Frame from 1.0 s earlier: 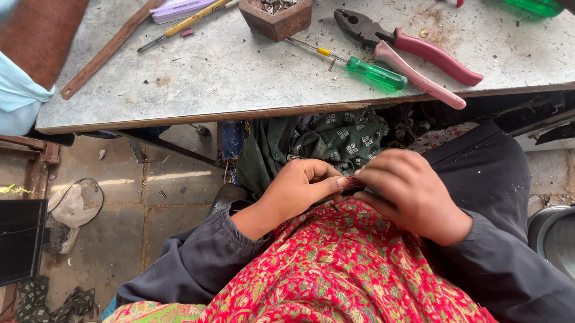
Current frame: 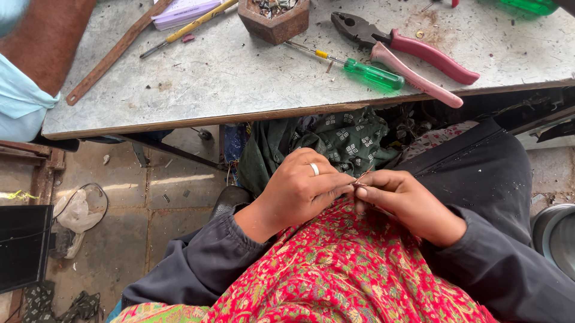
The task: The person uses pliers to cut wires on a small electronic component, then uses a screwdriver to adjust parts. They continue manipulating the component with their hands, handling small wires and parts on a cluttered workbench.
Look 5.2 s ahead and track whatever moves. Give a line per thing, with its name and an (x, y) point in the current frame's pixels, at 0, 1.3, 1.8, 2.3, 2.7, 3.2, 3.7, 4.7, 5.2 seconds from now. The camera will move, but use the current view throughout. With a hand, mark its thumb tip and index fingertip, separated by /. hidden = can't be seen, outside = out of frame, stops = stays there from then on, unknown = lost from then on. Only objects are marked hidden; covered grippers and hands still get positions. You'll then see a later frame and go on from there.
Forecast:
small electronic component with wires: (357, 185) (363, 191) (354, 187) (353, 186) (331, 188) (314, 179) (304, 187) (303, 183) (313, 190)
left hand: (345, 191)/(348, 181) (352, 187)/(353, 203) (349, 186)/(358, 192) (340, 194)/(345, 187) (331, 188)/(339, 198) (294, 183)/(296, 169) (282, 190)/(278, 191) (287, 172)/(297, 183) (308, 194)/(318, 193)
right hand: (361, 191)/(350, 192) (372, 196)/(371, 196) (373, 188)/(358, 170) (363, 180)/(355, 177) (350, 193)/(333, 175) (339, 178)/(331, 183) (319, 183)/(308, 181) (327, 195)/(312, 182) (317, 209)/(308, 188)

